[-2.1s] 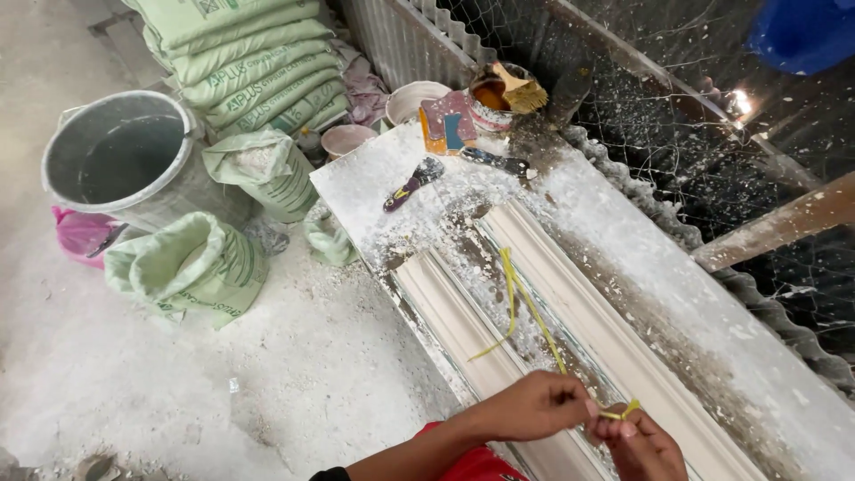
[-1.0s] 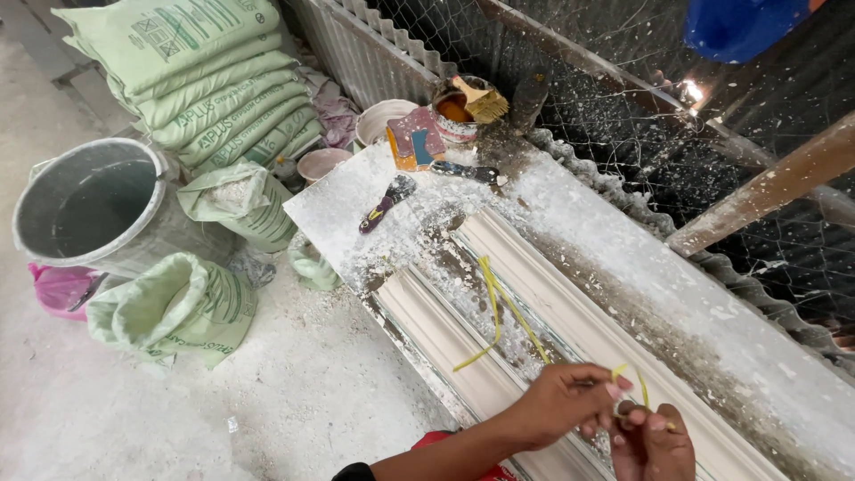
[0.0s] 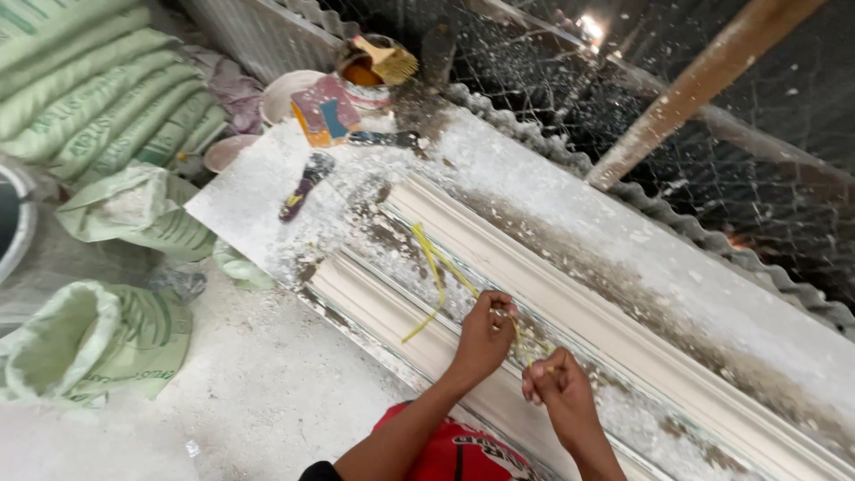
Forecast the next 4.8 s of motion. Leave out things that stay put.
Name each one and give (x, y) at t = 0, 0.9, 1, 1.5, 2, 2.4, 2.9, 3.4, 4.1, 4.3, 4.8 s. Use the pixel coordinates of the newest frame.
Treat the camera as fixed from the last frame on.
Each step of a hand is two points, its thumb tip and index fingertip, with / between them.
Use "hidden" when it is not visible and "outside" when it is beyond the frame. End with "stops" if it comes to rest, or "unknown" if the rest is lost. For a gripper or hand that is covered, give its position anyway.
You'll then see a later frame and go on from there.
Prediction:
yellow plastic string: (526, 350) (512, 332) (515, 336) (523, 338) stops
yellow plastic string: (452, 269) (452, 269) (452, 269) (460, 262) (577, 339) (596, 324) (591, 332) (578, 346) (641, 361) (671, 377) (738, 413)
left hand: (513, 321)/(512, 309) (494, 321)/(493, 309) (498, 342)/(498, 335) (463, 292)/(475, 284) (543, 354)/(550, 357) (540, 349)/(549, 347) (540, 356)/(539, 363) (534, 353)/(547, 326) (559, 365)/(558, 364) (571, 377)/(565, 378) (618, 433)/(631, 422)
right hand: (534, 369)/(543, 377) (529, 350)/(530, 352) (542, 351)/(543, 353) (558, 347)/(576, 343) (535, 343)/(495, 344) (580, 338)/(564, 342) (578, 337)/(553, 323) (548, 350)/(537, 350) (556, 379)/(544, 360) (573, 374)/(557, 357) (612, 403)/(596, 392)

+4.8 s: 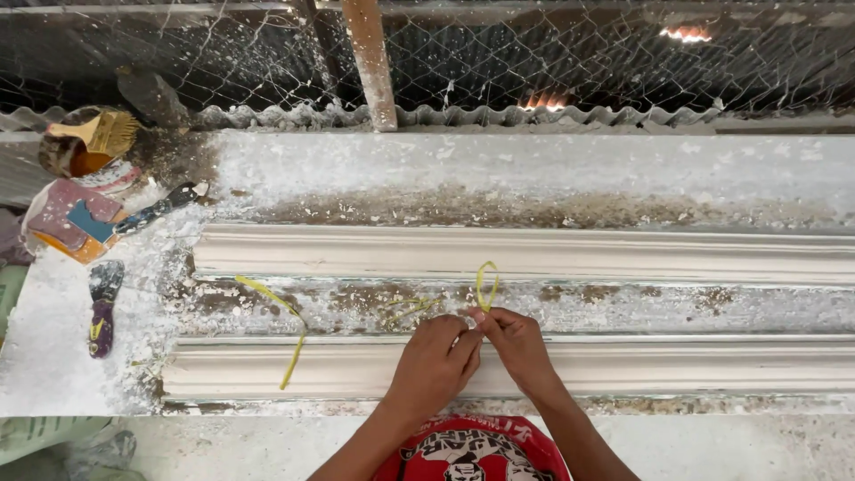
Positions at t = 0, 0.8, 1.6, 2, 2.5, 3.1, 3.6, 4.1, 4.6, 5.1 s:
yellow plastic string: (486, 290) (511, 352) (513, 326) (510, 319) (495, 312) (474, 298) (474, 309) (475, 302) (461, 317) (457, 309)
left hand: (475, 346)/(478, 330) (514, 367)/(520, 364) (499, 313)/(504, 317) (494, 312)/(504, 309) (489, 315)/(495, 310) (478, 300)/(482, 305) (480, 309)/(479, 300) (464, 309)/(474, 301) (461, 337)/(463, 340) (451, 328)/(465, 321)
right hand: (483, 314)/(472, 312) (511, 362)/(504, 366) (508, 320)/(515, 314) (507, 311)/(517, 315) (504, 307)/(496, 302) (490, 306)/(486, 298) (493, 301)/(487, 294) (479, 313)/(470, 301) (512, 306)/(514, 320) (508, 287)/(493, 291)

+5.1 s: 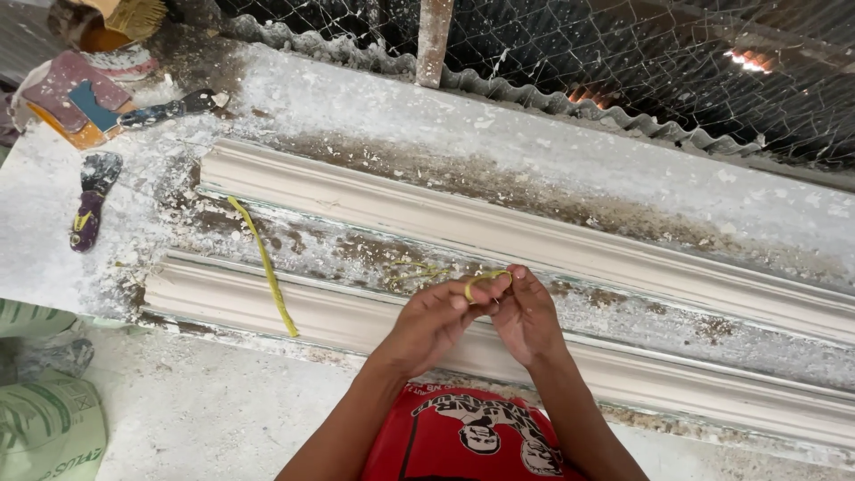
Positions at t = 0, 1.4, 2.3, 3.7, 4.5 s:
yellow plastic string: (481, 282) (461, 285) (422, 286) hidden hidden
yellow plastic string: (267, 265) (267, 265) (267, 265) (482, 299) (465, 268)
left hand: (465, 300)/(481, 296) (433, 277)/(447, 276) (399, 297)/(392, 293) (474, 311)/(491, 322) (451, 288)/(445, 285)
right hand: (524, 272)/(508, 273) (490, 285)/(489, 291) (441, 285)/(438, 279) (528, 251)/(509, 265) (478, 272)/(463, 280)

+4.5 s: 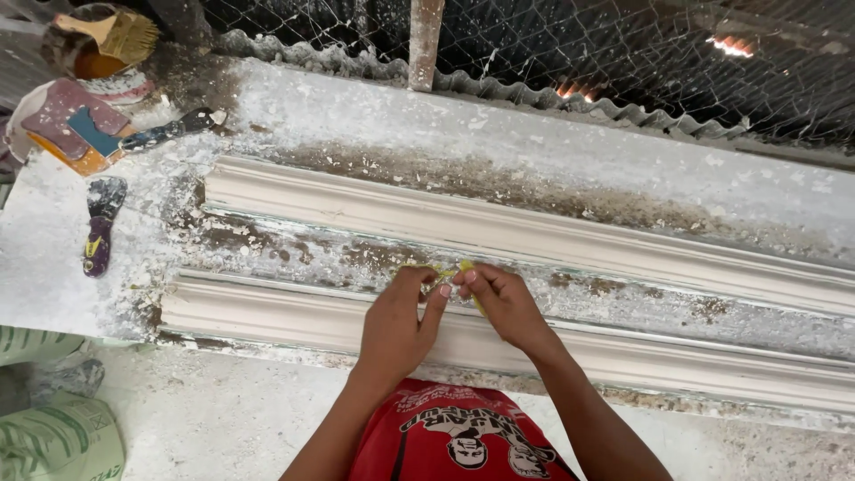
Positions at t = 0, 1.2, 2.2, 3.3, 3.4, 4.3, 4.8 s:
yellow plastic string: (462, 273) (506, 259) (472, 303) (468, 287) (467, 286) (454, 278) (456, 278)
left hand: (448, 291)/(442, 288) (472, 295)/(471, 294) (472, 324)/(476, 319) (457, 281)/(458, 276) (459, 280)/(465, 282) (447, 280)/(451, 280) (458, 283)/(464, 290)
right hand: (473, 273)/(459, 282) (488, 285)/(469, 279) (480, 318)/(483, 334) (475, 289)/(481, 289) (474, 289)/(480, 288) (467, 283)/(460, 277) (468, 284)/(468, 275)

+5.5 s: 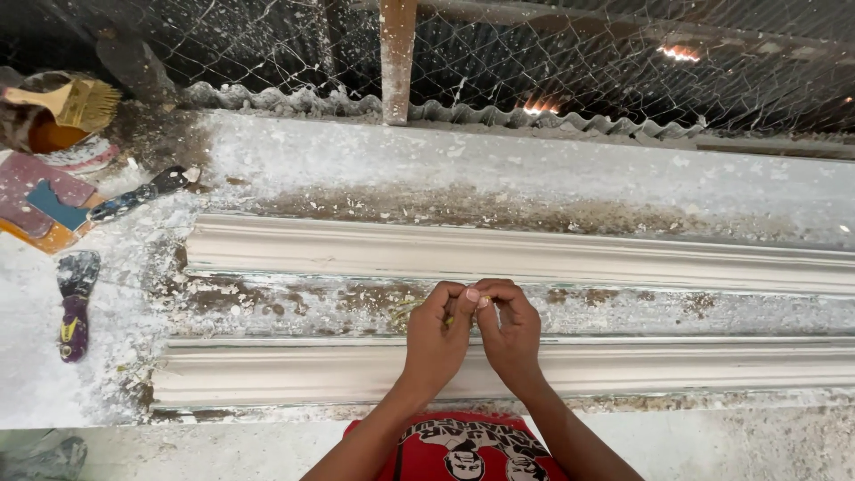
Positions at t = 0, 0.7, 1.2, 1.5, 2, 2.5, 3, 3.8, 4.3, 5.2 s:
yellow plastic string: (476, 299) (482, 304) (492, 304) (501, 323) (475, 292) (451, 307) (489, 322) (463, 315) (439, 302) (434, 300)
left hand: (473, 295)/(472, 303) (488, 311)/(479, 279) (465, 303)/(471, 313) (471, 317)/(463, 345) (444, 295)/(455, 296) (432, 282)/(443, 274) (491, 354)/(481, 357) (470, 347)/(473, 353) (414, 301)/(425, 296) (402, 293)/(412, 291)
right hand: (480, 302)/(479, 296) (518, 289)/(521, 285) (500, 311)/(493, 321) (546, 321)/(543, 332) (521, 287)/(506, 287) (469, 336)/(484, 339) (506, 296)/(509, 302) (488, 292)/(491, 298) (475, 300)/(477, 308) (458, 300)/(463, 306)

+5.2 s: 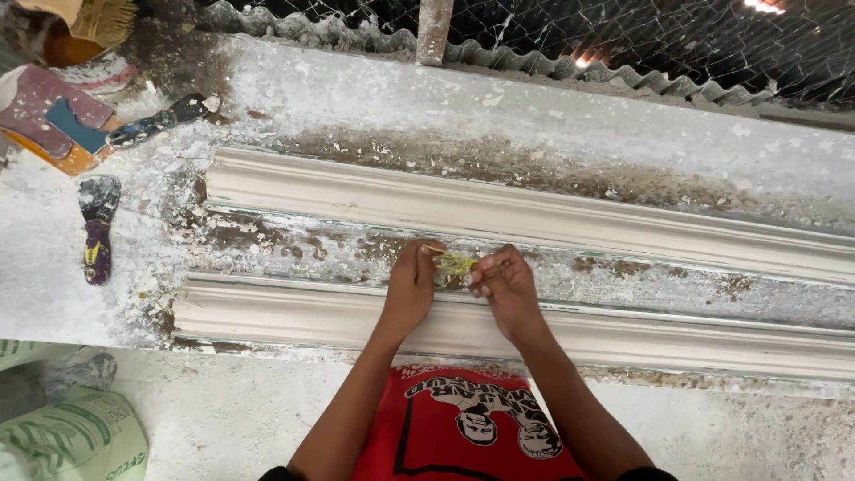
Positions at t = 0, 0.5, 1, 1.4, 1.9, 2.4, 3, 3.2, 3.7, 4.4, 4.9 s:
yellow plastic string: (456, 261) (457, 265) (458, 262) (444, 266) (442, 270) (452, 280) (451, 281) (450, 279) (539, 247) (717, 235) (796, 156)
left hand: (423, 250)/(433, 249) (459, 282)/(453, 286) (441, 280)/(439, 280) (443, 266)/(438, 271) (422, 274)/(415, 253) (431, 280)/(432, 274) (426, 278)/(427, 270) (427, 274)/(429, 269) (528, 239)/(538, 229) (750, 229)/(763, 208) (831, 137)/(844, 112)
right hand: (480, 263)/(485, 270) (484, 256)/(488, 260) (485, 257)/(486, 260) (471, 253)/(474, 258) (459, 286)/(463, 279) (479, 279)/(477, 271) (490, 287)/(485, 280) (496, 290)/(490, 283) (552, 280)/(571, 234) (692, 238)/(696, 221) (774, 170)/(753, 179)

